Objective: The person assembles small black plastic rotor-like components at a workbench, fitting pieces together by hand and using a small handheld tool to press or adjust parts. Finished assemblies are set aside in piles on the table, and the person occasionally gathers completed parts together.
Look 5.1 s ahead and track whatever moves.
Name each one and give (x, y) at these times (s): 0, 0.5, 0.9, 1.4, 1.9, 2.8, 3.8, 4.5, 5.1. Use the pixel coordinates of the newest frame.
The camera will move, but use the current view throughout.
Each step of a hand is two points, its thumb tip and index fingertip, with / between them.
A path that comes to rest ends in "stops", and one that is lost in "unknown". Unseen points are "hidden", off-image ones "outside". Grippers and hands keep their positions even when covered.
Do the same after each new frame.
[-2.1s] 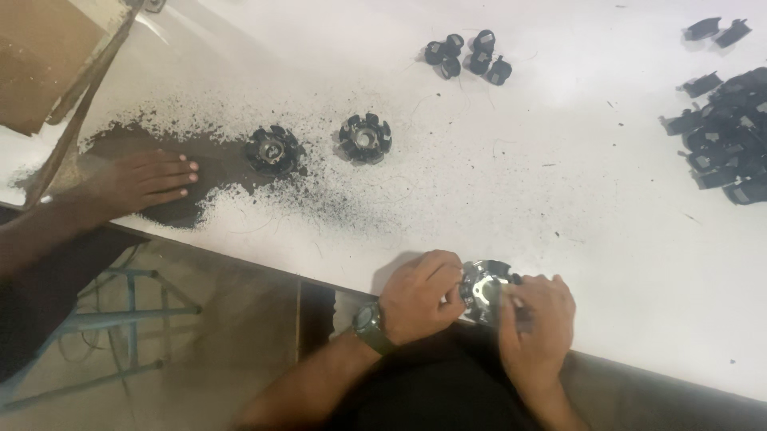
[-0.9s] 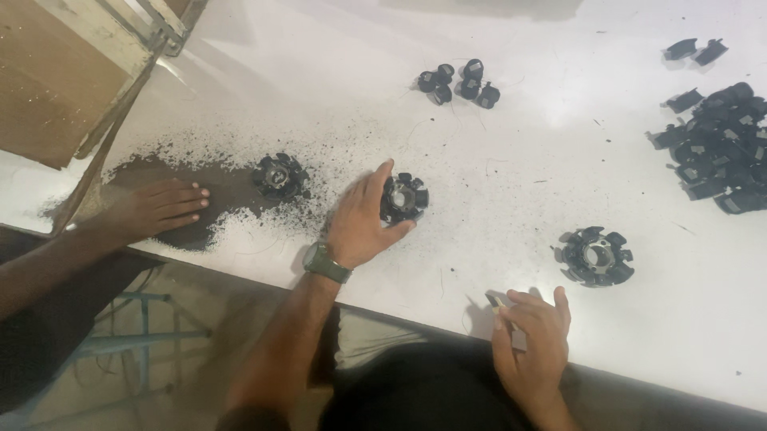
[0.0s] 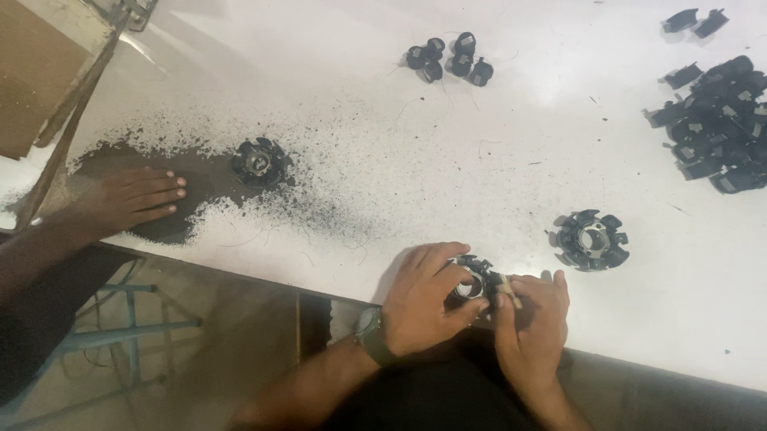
black rotor ring with metal hub: (470, 283) (469, 286) (476, 285) (476, 293) (478, 293) (479, 291) (470, 296) (478, 296) (478, 296)
small blade tool with cream handle: (509, 291) (508, 293) (511, 290) (507, 313) (507, 311) (502, 309) (508, 279) stops
left hand: (480, 304)/(466, 278) (446, 271)/(440, 260) (478, 293)/(476, 277) (474, 294)/(473, 283) (474, 299)/(471, 292) (472, 291)/(469, 285) (448, 277)/(439, 269) (471, 288)/(471, 267) (465, 297)/(468, 288)
right hand: (504, 296)/(516, 285) (501, 294)/(510, 286) (502, 293)/(511, 283) (497, 308)/(505, 298) (497, 304)/(502, 296) (495, 305)/(502, 298) (511, 296)/(514, 292) (501, 293)/(506, 289) (500, 292)/(506, 287)

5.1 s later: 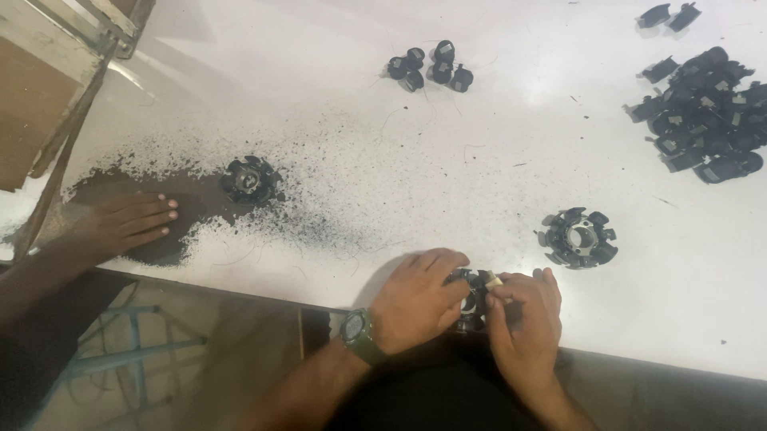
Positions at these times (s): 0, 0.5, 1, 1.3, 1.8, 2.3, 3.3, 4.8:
black rotor ring with metal hub: (470, 300) (474, 308) (472, 307) (470, 306) (474, 309) (474, 308) (488, 290) (544, 260)
black rotor ring with metal hub: (249, 180) (249, 180) (249, 180) (249, 180) (249, 180) (249, 180) (249, 180) (469, 311)
small blade tool with cream handle: (494, 281) (501, 319) (499, 304) (500, 304) (498, 327) (496, 323) (524, 293) (525, 287)
left hand: (458, 302)/(460, 293) (460, 292)/(460, 285) (464, 303)/(464, 287) (460, 308)/(463, 298) (463, 297)/(462, 286) (460, 302)/(458, 295) (454, 287)/(452, 283) (455, 334)/(490, 260)
right hand: (492, 295)/(498, 289) (500, 316)/(510, 313) (489, 300)/(499, 290) (490, 300)/(497, 290) (486, 317)/(496, 310) (486, 315)/(492, 307) (516, 295)/(528, 290) (523, 291)/(533, 279)

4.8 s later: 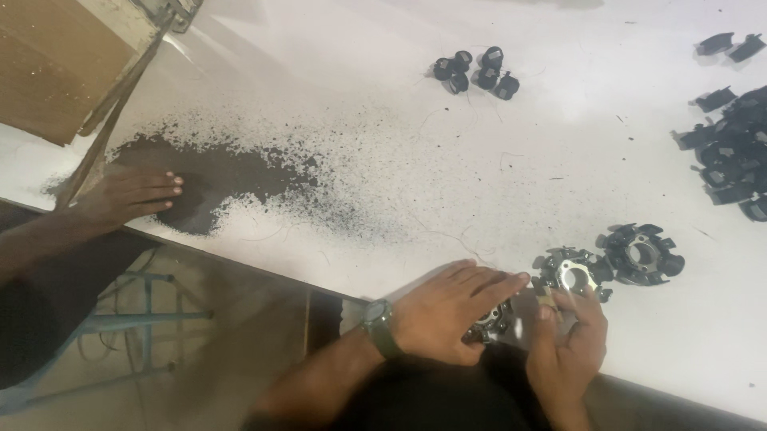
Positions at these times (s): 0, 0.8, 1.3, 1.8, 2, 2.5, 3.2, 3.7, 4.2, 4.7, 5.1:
black rotor ring with metal hub: (489, 320) (488, 296) (471, 286) (476, 286) (479, 290) (484, 301) stops
small blade tool with cream handle: (548, 303) (550, 310) (544, 309) (542, 308) (525, 314) (511, 320) (512, 322) (514, 323) (515, 316) (527, 309) (522, 295)
left hand: (470, 341)/(516, 271) (508, 326)/(507, 287) (452, 263)/(439, 263) (478, 291)/(474, 276) (479, 296)/(476, 284) (481, 302)/(478, 291) (487, 302)/(482, 296) (481, 297)/(480, 292) (483, 298)/(482, 289) (467, 274)/(460, 269) (479, 293)/(476, 267)
right hand: (545, 307)/(558, 296) (546, 310)/(558, 301) (541, 312)/(555, 305) (536, 311)/(551, 305) (520, 314)/(534, 306) (502, 315)/(509, 305) (504, 316)/(511, 306) (506, 317)/(512, 309) (507, 311)/(513, 305) (523, 310)/(532, 307) (516, 302)/(525, 297)

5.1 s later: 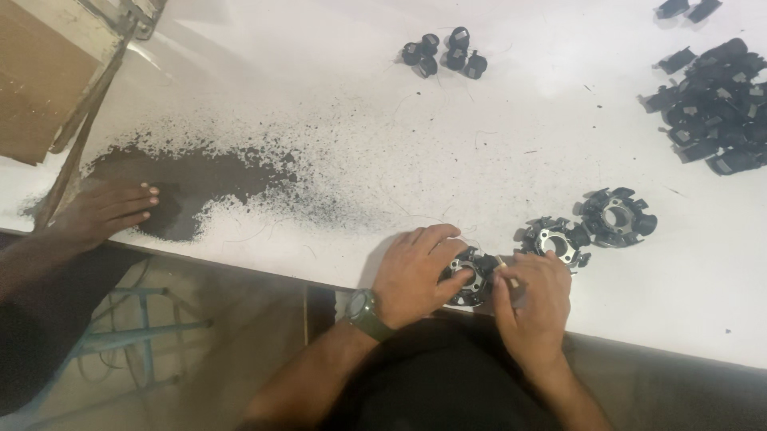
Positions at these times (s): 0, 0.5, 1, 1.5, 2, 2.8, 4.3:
black rotor ring with metal hub: (469, 278) (470, 278) (469, 278) (478, 293) (477, 292) (482, 286) (565, 262)
small blade tool with cream handle: (505, 269) (507, 278) (507, 279) (502, 307) (503, 301) (497, 296) (472, 218)
left hand: (463, 271)/(458, 246) (460, 267)/(456, 255) (455, 272)/(461, 263) (469, 276)/(467, 269) (464, 278)/(469, 269) (464, 284)/(466, 274) (386, 245)/(387, 236)
right hand: (500, 277)/(507, 271) (497, 277)/(508, 267) (497, 276)/(508, 268) (496, 302)/(499, 297) (495, 297)/(497, 288) (492, 294)/(493, 286) (521, 291)/(550, 272)

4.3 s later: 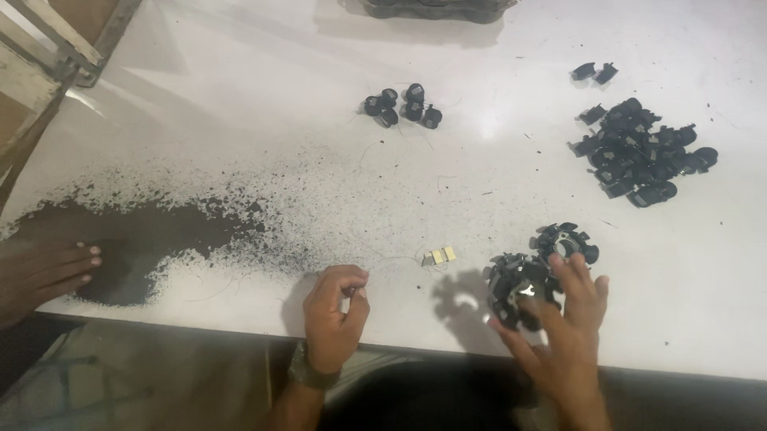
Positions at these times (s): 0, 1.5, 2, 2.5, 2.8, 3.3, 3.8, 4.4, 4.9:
black rotor ring with metal hub: (526, 295) (571, 228) (569, 237) (564, 242) (553, 240) (556, 240) (565, 242) (628, 245) (592, 237)
right hand: (491, 325)/(515, 305) (539, 259)/(578, 233) (532, 268)/(572, 239) (529, 264)/(567, 244) (526, 269)/(555, 240) (534, 271)/(557, 242) (559, 276)/(561, 253) (582, 260)/(623, 254) (550, 257)/(602, 240)

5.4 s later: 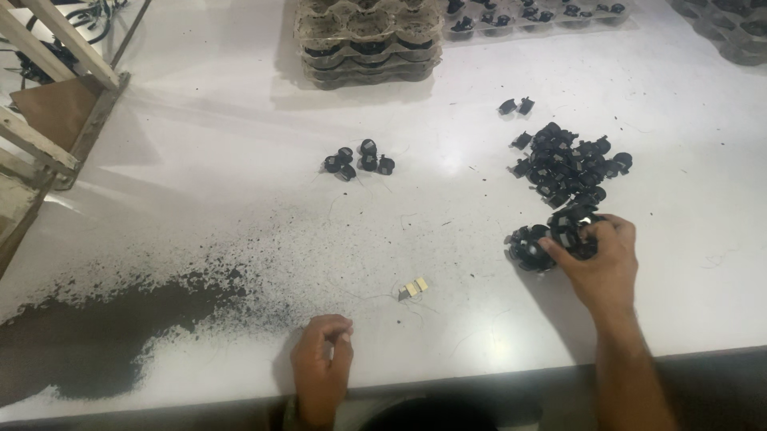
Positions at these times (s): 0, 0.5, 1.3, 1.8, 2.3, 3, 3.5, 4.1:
black rotor ring with metal hub: (576, 231) (556, 234) (549, 242) (541, 242) (545, 240) (547, 236) (547, 234) (541, 240)
right hand: (543, 244)/(576, 237) (525, 251)/(557, 240) (527, 260)/(558, 248) (524, 270)/(552, 251) (516, 263)/(553, 243) (521, 264)/(555, 235) (518, 269)/(553, 233) (511, 272)/(549, 223)

